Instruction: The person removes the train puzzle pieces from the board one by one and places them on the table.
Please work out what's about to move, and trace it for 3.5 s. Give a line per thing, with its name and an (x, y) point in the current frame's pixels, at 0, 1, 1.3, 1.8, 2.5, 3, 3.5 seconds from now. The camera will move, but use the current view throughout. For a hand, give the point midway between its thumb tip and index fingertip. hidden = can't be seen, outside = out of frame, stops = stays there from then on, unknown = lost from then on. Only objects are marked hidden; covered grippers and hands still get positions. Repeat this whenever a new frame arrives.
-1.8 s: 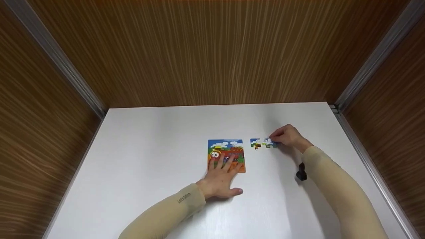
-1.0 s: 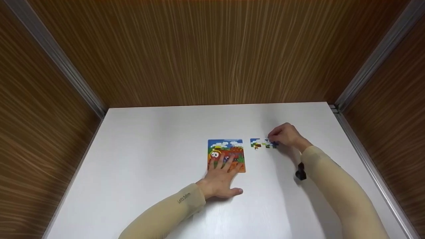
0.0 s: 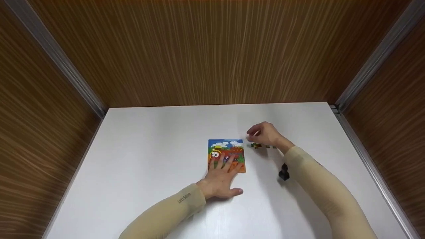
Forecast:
cloud and red corner puzzle piece: (237, 145) (237, 145) (237, 145) (236, 145) (237, 145) (237, 143) (245, 141)
right hand: (251, 135) (239, 143) (239, 144) (240, 145) (240, 144) (242, 138) (251, 136)

